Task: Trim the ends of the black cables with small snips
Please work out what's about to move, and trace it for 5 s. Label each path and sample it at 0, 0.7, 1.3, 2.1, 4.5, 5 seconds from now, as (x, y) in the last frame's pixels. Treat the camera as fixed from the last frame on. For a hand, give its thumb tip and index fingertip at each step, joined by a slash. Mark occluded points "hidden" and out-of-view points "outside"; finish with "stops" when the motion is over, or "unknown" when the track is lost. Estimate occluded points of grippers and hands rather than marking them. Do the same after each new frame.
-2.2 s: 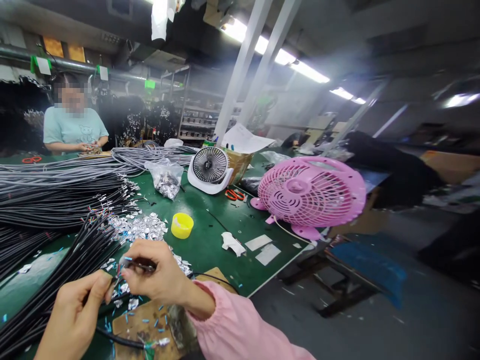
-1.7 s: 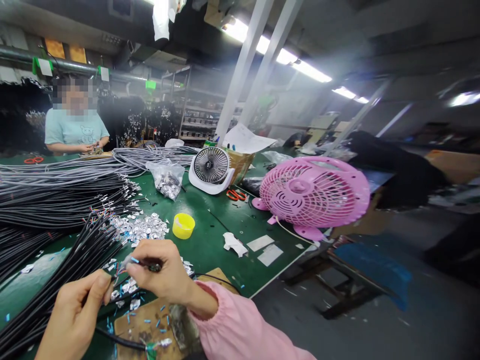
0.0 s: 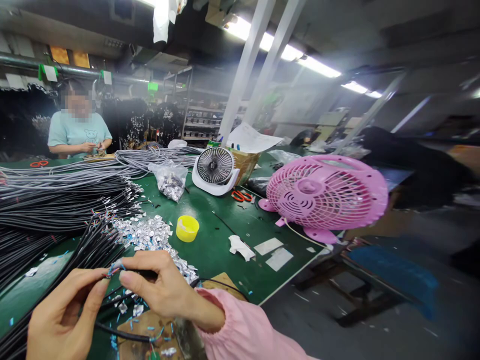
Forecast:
small dark snips: (147, 274) (146, 275) (144, 270) (127, 290) (151, 278) (147, 280)
left hand: (107, 281)/(106, 277) (103, 279)/(108, 281) (100, 273)/(83, 315) (118, 270)/(111, 299) unknown
right hand: (114, 277)/(114, 285) (118, 275)/(117, 278) (118, 279)/(123, 273) (118, 285)/(127, 293) (121, 280)/(117, 281) (116, 293)/(122, 283)

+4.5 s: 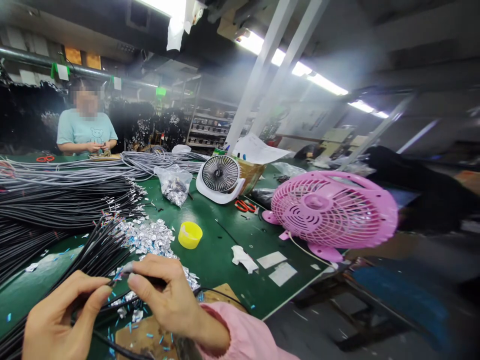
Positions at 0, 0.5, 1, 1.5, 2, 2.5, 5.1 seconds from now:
small dark snips: (154, 282) (149, 284) (146, 265) (139, 285) (145, 254) (153, 262) (141, 300)
right hand: (124, 282)/(119, 283) (118, 295)/(123, 285) (117, 271)/(122, 288) (113, 270)/(125, 286) (117, 259)/(135, 276) (121, 265)/(135, 275) (128, 284)/(124, 288)

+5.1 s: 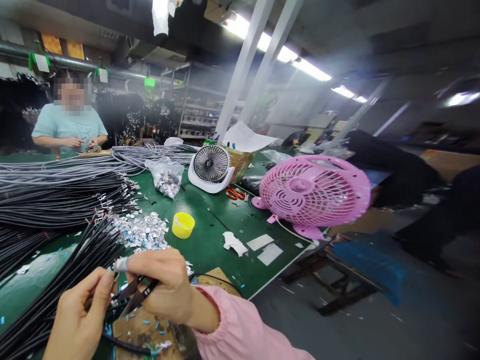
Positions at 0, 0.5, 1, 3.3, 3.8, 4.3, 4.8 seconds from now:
small dark snips: (137, 292) (143, 280) (138, 286) (152, 281) (150, 277) (138, 285) (163, 237)
right hand: (123, 278)/(119, 282) (120, 265)/(114, 256) (122, 277)/(113, 267) (122, 271)/(120, 263) (120, 276)/(115, 263) (120, 279)/(111, 264) (146, 231)/(133, 224)

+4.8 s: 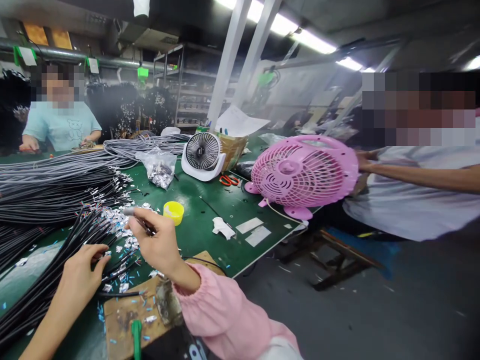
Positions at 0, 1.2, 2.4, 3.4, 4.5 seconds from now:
small dark snips: (146, 226) (128, 272) (130, 262) (128, 275) (124, 258)
black cable: (97, 258) (90, 271) (86, 268) (95, 273) (94, 263)
left hand: (108, 253)/(107, 252) (94, 259)/(103, 262) (101, 258)/(99, 268) (104, 262)/(93, 294) (108, 255)/(98, 273)
right hand: (128, 221)/(117, 216) (119, 259)/(110, 272) (101, 260)/(107, 278) (113, 264)/(99, 263) (112, 254)/(114, 258)

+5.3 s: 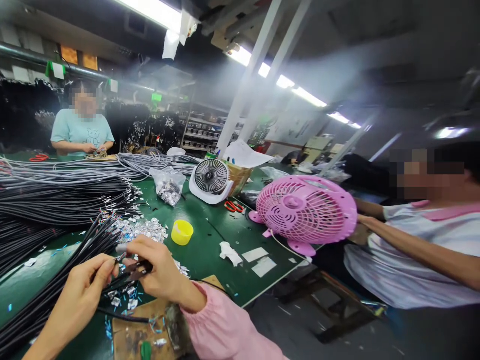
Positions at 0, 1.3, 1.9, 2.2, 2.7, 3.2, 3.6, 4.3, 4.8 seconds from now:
small dark snips: (137, 270) (149, 258) (149, 274) (150, 265) (150, 269) (150, 266) (151, 268) (143, 271) (113, 275)
black cable: (109, 265) (112, 271) (109, 275) (104, 274) (105, 275) (107, 271) (107, 271) (113, 271) (103, 264)
left hand: (124, 258)/(114, 284) (127, 264)/(122, 287) (114, 271)/(116, 278) (106, 269)/(109, 277) (108, 272)/(111, 285) (114, 268)/(111, 268) (120, 264)/(117, 288) (124, 271)/(124, 272) (119, 252)/(110, 280)
right hand: (124, 260)/(114, 258) (128, 260)/(139, 275) (123, 270)/(128, 279) (128, 263)/(118, 259) (126, 269)/(118, 272) (126, 264)/(122, 272) (127, 265)/(122, 272) (129, 271)/(127, 275) (112, 262)/(118, 275)

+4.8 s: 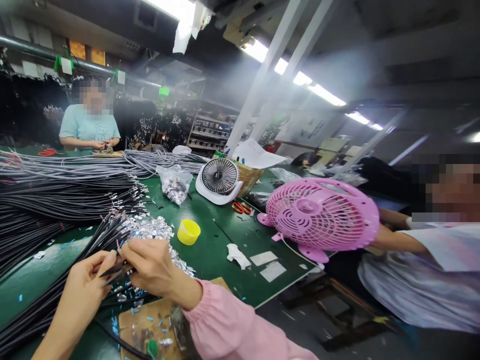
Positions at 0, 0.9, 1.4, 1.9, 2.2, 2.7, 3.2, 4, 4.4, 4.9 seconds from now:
small dark snips: (120, 271) (154, 248) (153, 248) (144, 267) (145, 294) (152, 283) (163, 250) (149, 253) (137, 277) (145, 262)
black cable: (110, 260) (117, 263) (119, 264) (116, 267) (117, 273) (122, 270) (122, 268) (118, 264) (114, 266) (115, 267)
left hand: (127, 249)/(117, 275) (136, 262)/(122, 275) (139, 264)/(124, 279) (137, 261)/(121, 286) (145, 268)/(116, 299) (142, 266)/(125, 285) (133, 263)/(127, 275) (132, 262)/(121, 275) (132, 259)/(123, 279) (131, 263)/(122, 277)
right hand: (119, 258)/(124, 272) (129, 249)/(138, 259) (128, 247)/(135, 262) (125, 259)/(126, 267) (130, 285)/(143, 297) (132, 265)/(146, 278) (142, 252)/(158, 262) (122, 257)/(130, 268) (134, 264)/(135, 275) (124, 264)/(132, 271)

